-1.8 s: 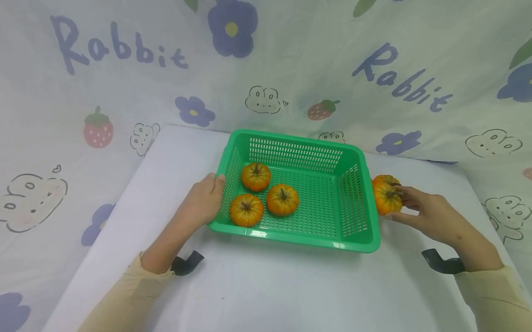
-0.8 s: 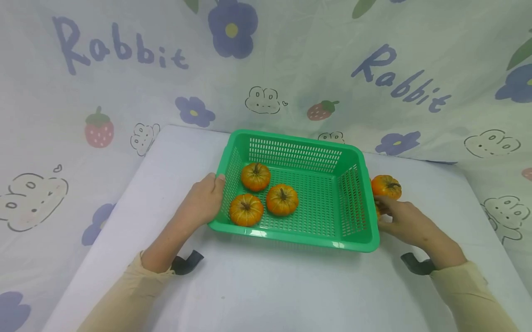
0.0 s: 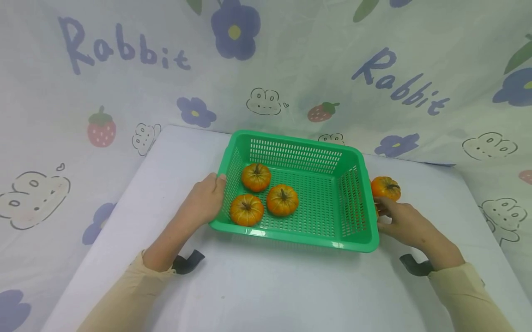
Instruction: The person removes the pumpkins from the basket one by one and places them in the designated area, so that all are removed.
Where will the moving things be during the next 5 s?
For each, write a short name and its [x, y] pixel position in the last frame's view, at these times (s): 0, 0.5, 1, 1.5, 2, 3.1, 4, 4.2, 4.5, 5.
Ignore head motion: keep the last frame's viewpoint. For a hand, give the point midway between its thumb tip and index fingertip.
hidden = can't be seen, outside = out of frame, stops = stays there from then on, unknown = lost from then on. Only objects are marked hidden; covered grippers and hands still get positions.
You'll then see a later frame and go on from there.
right hand: [367, 215] [381, 208] [379, 190] [341, 180] [299, 185] [279, 198] unknown

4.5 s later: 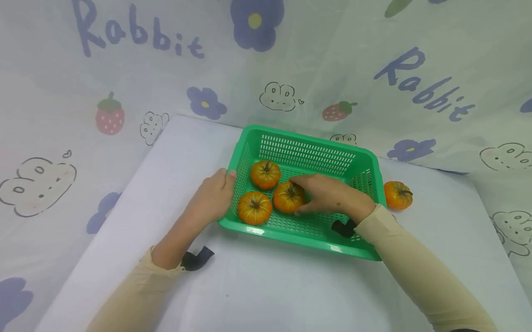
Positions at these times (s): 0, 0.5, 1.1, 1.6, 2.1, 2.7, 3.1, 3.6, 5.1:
small orange pumpkin: [289, 198] [293, 193] [315, 184] [352, 185] [392, 193] [415, 204] [415, 213] [410, 220] [405, 221]
right hand: [288, 198] [292, 194] [316, 186] [353, 187] [393, 196] [415, 208] [417, 216] [412, 223] [408, 223]

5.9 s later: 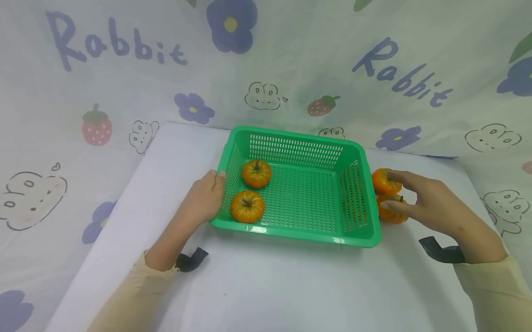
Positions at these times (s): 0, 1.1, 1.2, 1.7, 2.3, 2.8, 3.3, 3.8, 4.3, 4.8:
right hand: [382, 191] [267, 187] [260, 191] [244, 207] [244, 208] [244, 207] [245, 206] [244, 206] [245, 205] [248, 200]

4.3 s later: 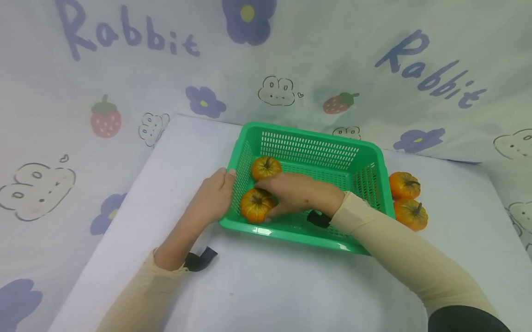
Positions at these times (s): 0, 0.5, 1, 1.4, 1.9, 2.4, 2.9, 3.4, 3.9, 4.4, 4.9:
small orange pumpkin: [258, 206] [261, 201] [276, 197] [302, 195] [355, 200] [405, 202] [444, 205] [455, 194] [442, 189] [435, 188] [434, 187]
right hand: [255, 205] [259, 200] [274, 197] [301, 196] [355, 201] [406, 206] [446, 208] [460, 196] [448, 191] [441, 190] [440, 190]

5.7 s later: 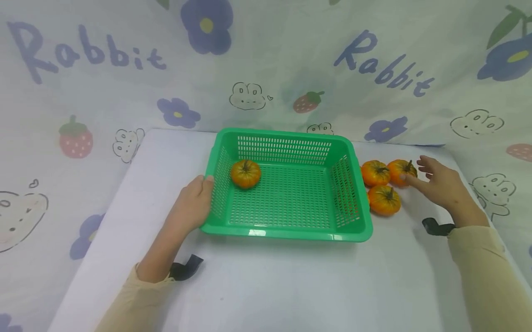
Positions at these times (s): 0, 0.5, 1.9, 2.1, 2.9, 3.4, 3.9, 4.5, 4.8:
right hand: [411, 166] [387, 155] [268, 158] [257, 160] [241, 174] stops

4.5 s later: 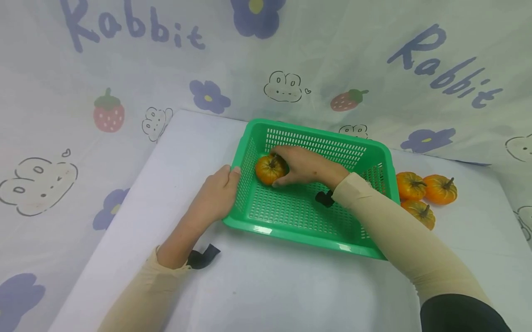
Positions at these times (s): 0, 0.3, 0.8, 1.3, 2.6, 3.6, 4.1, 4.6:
small orange pumpkin: [270, 170] [271, 169] [272, 161] [285, 172] [418, 218] [475, 222] [464, 221] [456, 219]
right hand: [266, 170] [267, 168] [269, 162] [283, 174] [419, 226] [477, 226] [468, 224] [459, 221]

